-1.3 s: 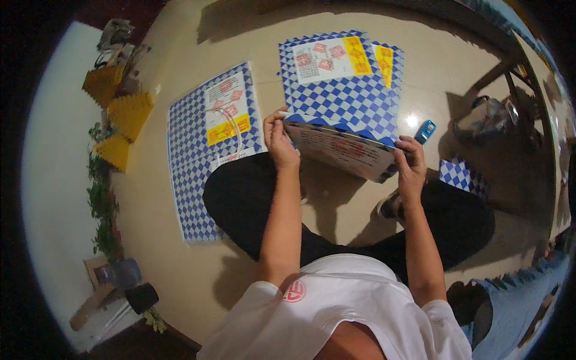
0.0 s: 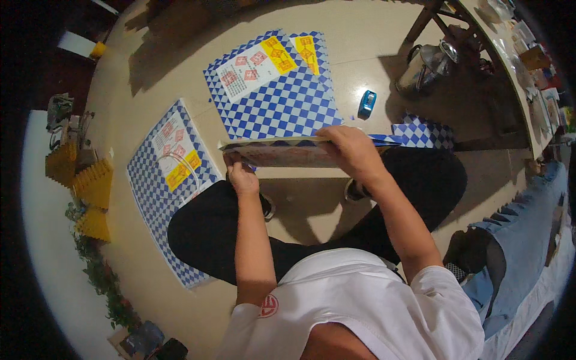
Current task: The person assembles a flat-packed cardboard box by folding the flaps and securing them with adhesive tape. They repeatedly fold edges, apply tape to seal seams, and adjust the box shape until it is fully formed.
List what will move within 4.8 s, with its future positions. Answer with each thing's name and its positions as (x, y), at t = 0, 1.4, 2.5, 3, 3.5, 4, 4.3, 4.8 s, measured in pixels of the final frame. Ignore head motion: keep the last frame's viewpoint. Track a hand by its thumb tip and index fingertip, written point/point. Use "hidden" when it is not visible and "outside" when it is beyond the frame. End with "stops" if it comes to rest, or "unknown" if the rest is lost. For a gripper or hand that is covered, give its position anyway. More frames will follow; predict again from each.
blue and white checkered cardboard box: (301, 151) (285, 186) (285, 189) (290, 187) (292, 190) (289, 187) (290, 184) (285, 184)
left hand: (239, 156)/(229, 143) (241, 150)/(237, 141) (239, 154)/(235, 148) (237, 157)/(228, 148) (231, 159)/(227, 151) (229, 158)/(230, 150) (230, 152)/(234, 147) (228, 152)/(231, 147)
right hand: (326, 146)/(322, 134) (299, 188)/(288, 170) (231, 150)/(239, 147) (237, 149)/(239, 153) (248, 168)/(246, 165) (229, 156)/(234, 152) (230, 154)/(235, 147) (228, 153)/(230, 148)

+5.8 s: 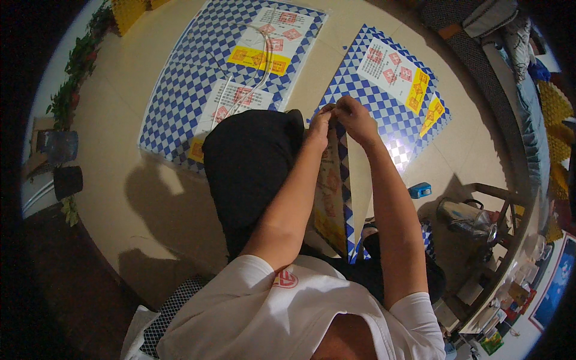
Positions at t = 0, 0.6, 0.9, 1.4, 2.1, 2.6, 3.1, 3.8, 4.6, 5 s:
left hand: (331, 110)/(335, 105) (333, 111)/(338, 107) (334, 118)/(340, 109) (338, 120)/(345, 112) (353, 124)/(357, 116) (349, 126)/(356, 124) (350, 126)/(352, 128) (345, 118)/(348, 112) (345, 120)/(352, 120) (345, 118)/(351, 115)
right hand: (336, 112)/(338, 108) (339, 114)/(343, 117) (340, 116)/(345, 115) (341, 117)/(346, 112) (350, 121)/(352, 115) (353, 110)/(353, 109) (382, 180)/(392, 177) (359, 200)/(369, 183) (359, 224)/(372, 200) (362, 230)/(371, 207)

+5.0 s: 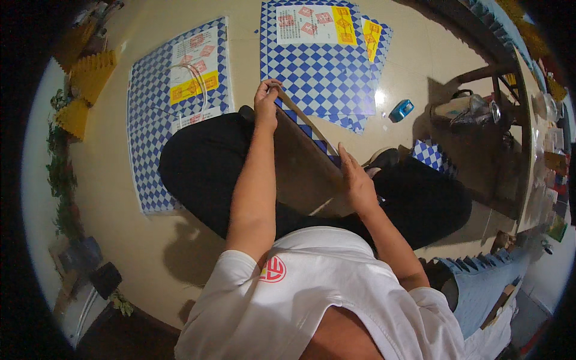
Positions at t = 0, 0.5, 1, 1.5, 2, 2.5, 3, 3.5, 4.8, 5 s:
blue and white checkered cardboard box: (309, 148) (308, 140) (304, 142) (306, 122) (305, 127) (295, 123) (297, 139) (308, 153) stops
left hand: (275, 87)/(279, 81) (272, 88)/(275, 83) (276, 91)/(282, 82) (277, 75)/(284, 60) (282, 79)/(277, 72) (271, 73)/(269, 66) (281, 88)/(274, 69) (284, 88)/(280, 70) (288, 87)/(281, 69) (288, 88)/(280, 76)
right hand: (350, 174)/(342, 147) (353, 178)/(345, 150) (347, 175)/(335, 148) (335, 162)/(334, 136) (336, 168)/(334, 142) (319, 160)/(310, 128) (312, 153)/(302, 120) (291, 116)/(294, 88) (287, 94)/(287, 71) (287, 100)/(289, 75)

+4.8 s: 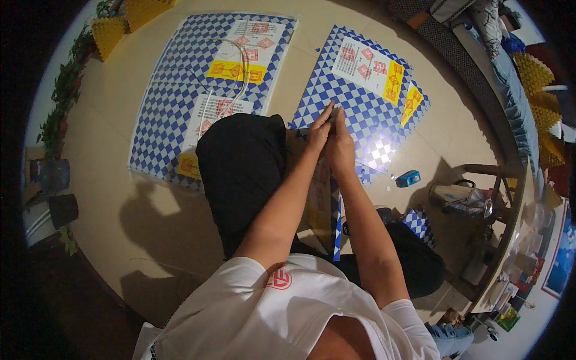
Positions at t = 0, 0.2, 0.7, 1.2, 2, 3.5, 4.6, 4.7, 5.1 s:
blue and white checkered cardboard box: (326, 191) (326, 191) (324, 193) (313, 176) (323, 185) (335, 181) (353, 164) (351, 164) (356, 154)
left hand: (332, 121)/(332, 101) (330, 121)/(329, 107) (333, 112)/(329, 109) (325, 111)/(322, 105) (328, 158)/(349, 150) (326, 167)/(343, 167) (353, 164)/(363, 158) (352, 161)/(360, 156) (354, 153)/(362, 148)
right hand: (331, 128)/(341, 108) (329, 134)/(341, 113) (326, 142)/(338, 120) (327, 167)/(339, 153) (325, 191)/(340, 173) (348, 208)/(352, 184) (396, 198)/(398, 191) (397, 197)/(395, 189) (397, 174)/(403, 170)

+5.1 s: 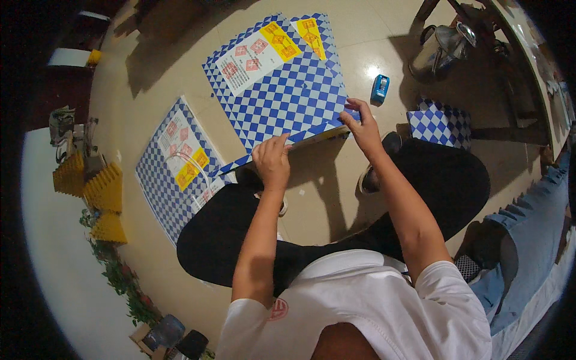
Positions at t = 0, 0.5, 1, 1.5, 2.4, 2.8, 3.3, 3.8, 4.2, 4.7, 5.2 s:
blue and white checkered cardboard box: (290, 144) (295, 136) (295, 137) (298, 135) (293, 135) (289, 134) (288, 143) (289, 142) stops
left hand: (287, 145)/(287, 135) (281, 143)/(292, 128) (283, 146)/(290, 133) (283, 144)/(289, 132) (281, 143)/(288, 129) (283, 136)/(286, 125) (289, 134)/(290, 122) stops
right hand: (343, 113)/(348, 102) (368, 102)/(362, 97) (381, 95)/(384, 96) (380, 96)/(378, 99) (381, 111)/(387, 113) (369, 70)/(368, 72) (310, 125)/(312, 121) (304, 126)/(310, 120) (303, 126)/(310, 117) (301, 125)/(312, 110) (329, 120)/(338, 108)

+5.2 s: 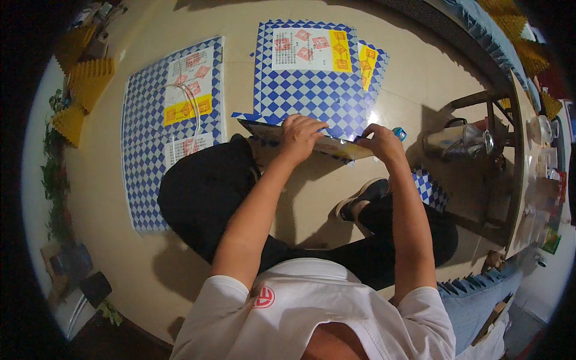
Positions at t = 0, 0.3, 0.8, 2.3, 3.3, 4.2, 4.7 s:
blue and white checkered cardboard box: (315, 141) (314, 140) (314, 138) (294, 130) (314, 157) (324, 156) (325, 156)
left hand: (320, 134)/(325, 126) (318, 134)/(323, 124) (316, 134)/(323, 126) (269, 95)/(268, 82) (360, 150)/(366, 142) (374, 148)/(374, 143) (374, 146)/(374, 143)
right hand: (357, 143)/(366, 138) (331, 135)/(334, 129) (333, 143)/(333, 133) (335, 162)/(338, 150) (368, 159)/(377, 149) (371, 154)/(380, 150) (374, 151)/(382, 150)

